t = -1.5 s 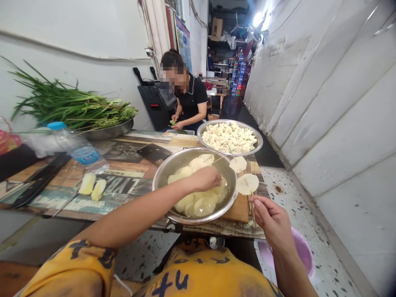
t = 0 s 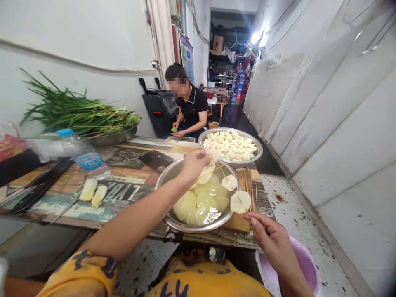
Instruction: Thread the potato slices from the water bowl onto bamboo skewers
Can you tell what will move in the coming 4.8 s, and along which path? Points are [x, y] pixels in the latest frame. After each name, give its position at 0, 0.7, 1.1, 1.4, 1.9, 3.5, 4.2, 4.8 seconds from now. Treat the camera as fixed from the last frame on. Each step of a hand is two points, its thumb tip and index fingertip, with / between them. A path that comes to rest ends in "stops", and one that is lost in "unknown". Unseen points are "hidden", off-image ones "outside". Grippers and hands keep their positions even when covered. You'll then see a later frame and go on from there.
bamboo skewer with potato slices: [236, 194] [235, 193] [233, 193] [234, 192] [235, 190] [246, 182] [245, 183] [244, 184]
thin potato slice: [212, 157] [215, 156] [216, 157] [215, 157] [216, 158] [236, 156] [234, 158] [232, 160]
left hand: [215, 156]/[211, 156] [215, 156]/[212, 156] [217, 157]/[214, 158] [215, 154]/[212, 156] [214, 156]/[213, 158] [221, 206]/[228, 202] [220, 186]/[219, 186] [207, 195]/[210, 192]
right hand: [250, 219]/[243, 216] [249, 218]/[241, 216] [247, 216]/[239, 215] [248, 217]/[241, 212] [249, 212]/[240, 210] [255, 208]/[249, 205] unknown

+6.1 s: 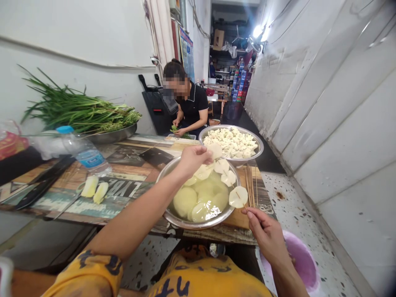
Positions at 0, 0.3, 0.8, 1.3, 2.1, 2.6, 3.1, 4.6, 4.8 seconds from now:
bamboo skewer with potato slices: [235, 189] [234, 188] [234, 184] [230, 173] [227, 180] [231, 179] [232, 182] stops
thin potato slice: [222, 167] [222, 166] [223, 161] [225, 158] [219, 159] [225, 164] [226, 169] [224, 171] [224, 172]
thin potato slice: [214, 151] [217, 153] [217, 152] [220, 152] [211, 153] [214, 153] [208, 152] [216, 158] [215, 159]
left hand: [216, 153]/[211, 155] [216, 155]/[214, 159] [218, 153]/[216, 156] [231, 163]/[228, 170] [221, 153]/[222, 157] [218, 152]/[218, 160] [212, 151]/[210, 153] [214, 154]/[213, 156] [215, 156]/[213, 157]
right hand: [248, 214]/[242, 212] [247, 214]/[241, 212] [247, 210]/[241, 208] [239, 200]/[233, 197] [238, 205]/[231, 203] [242, 205]/[235, 201] [246, 210]/[238, 207] [246, 211]/[241, 207] [249, 209]/[241, 211]

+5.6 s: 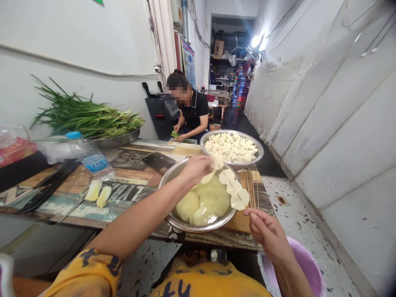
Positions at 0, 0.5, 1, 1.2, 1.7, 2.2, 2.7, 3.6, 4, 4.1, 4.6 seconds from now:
bamboo skewer with potato slices: [235, 190] [234, 190] [233, 188] [232, 186] [234, 183] [216, 178] [222, 164] [208, 168] stops
thin potato slice: [226, 177] [226, 178] [226, 176] [226, 174] [227, 171] [208, 171] hidden hidden hidden hidden hidden
thin potato slice: [217, 162] [216, 161] [217, 161] [218, 164] [219, 161] [197, 171] hidden hidden hidden hidden hidden
bamboo skewer: hidden hidden hidden hidden hidden hidden hidden [255, 186] [253, 183] [253, 183] [256, 173]
thin potato slice: hidden hidden hidden hidden hidden hidden hidden [220, 192] [211, 194] [215, 189] [221, 181]
left hand: [215, 159]/[214, 160] [213, 158]/[213, 159] [214, 161]/[214, 159] [216, 161]/[216, 160] [224, 164]/[224, 161] [185, 138]/[179, 124] [216, 176]/[218, 174] [225, 189]/[215, 192] [217, 193]/[216, 189] [220, 186]/[217, 184] [224, 180]/[220, 177]
right hand: [250, 213]/[244, 214] [249, 217]/[244, 211] [250, 211]/[243, 211] [249, 210]/[242, 210] [247, 208]/[240, 206] [243, 191]/[237, 193] [241, 168]/[242, 167] [254, 189]/[255, 194] [255, 187]/[252, 190] [254, 186]/[252, 188] [253, 185]/[251, 184]

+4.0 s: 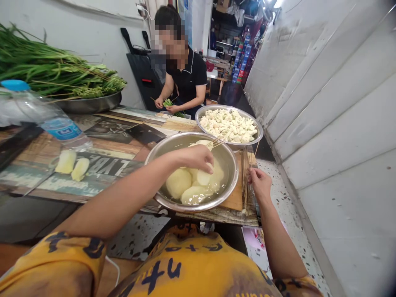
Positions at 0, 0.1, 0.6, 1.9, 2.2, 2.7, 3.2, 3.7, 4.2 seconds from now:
bamboo skewer: [249, 165] [249, 165] [255, 156] [227, 170] [227, 172] [228, 172] [230, 169] stops
thin potato slice: [206, 174] [211, 169] [219, 161] [220, 142] [219, 142] [221, 144] stops
left hand: [213, 173]/[211, 169] [217, 166]/[213, 164] [223, 160]/[218, 157] [220, 140]/[214, 142] [221, 141]/[215, 143] [220, 142]/[215, 144] [218, 142]/[216, 143] [215, 141]/[212, 143] [217, 143]/[219, 141]
right hand: [251, 169]/[247, 172] [251, 168]/[247, 170] [250, 167]/[247, 166] [234, 192]/[227, 183] [235, 188]/[227, 187] [233, 192]/[228, 182] [238, 187]/[231, 189] [238, 191]/[231, 185] [239, 193]/[234, 185]

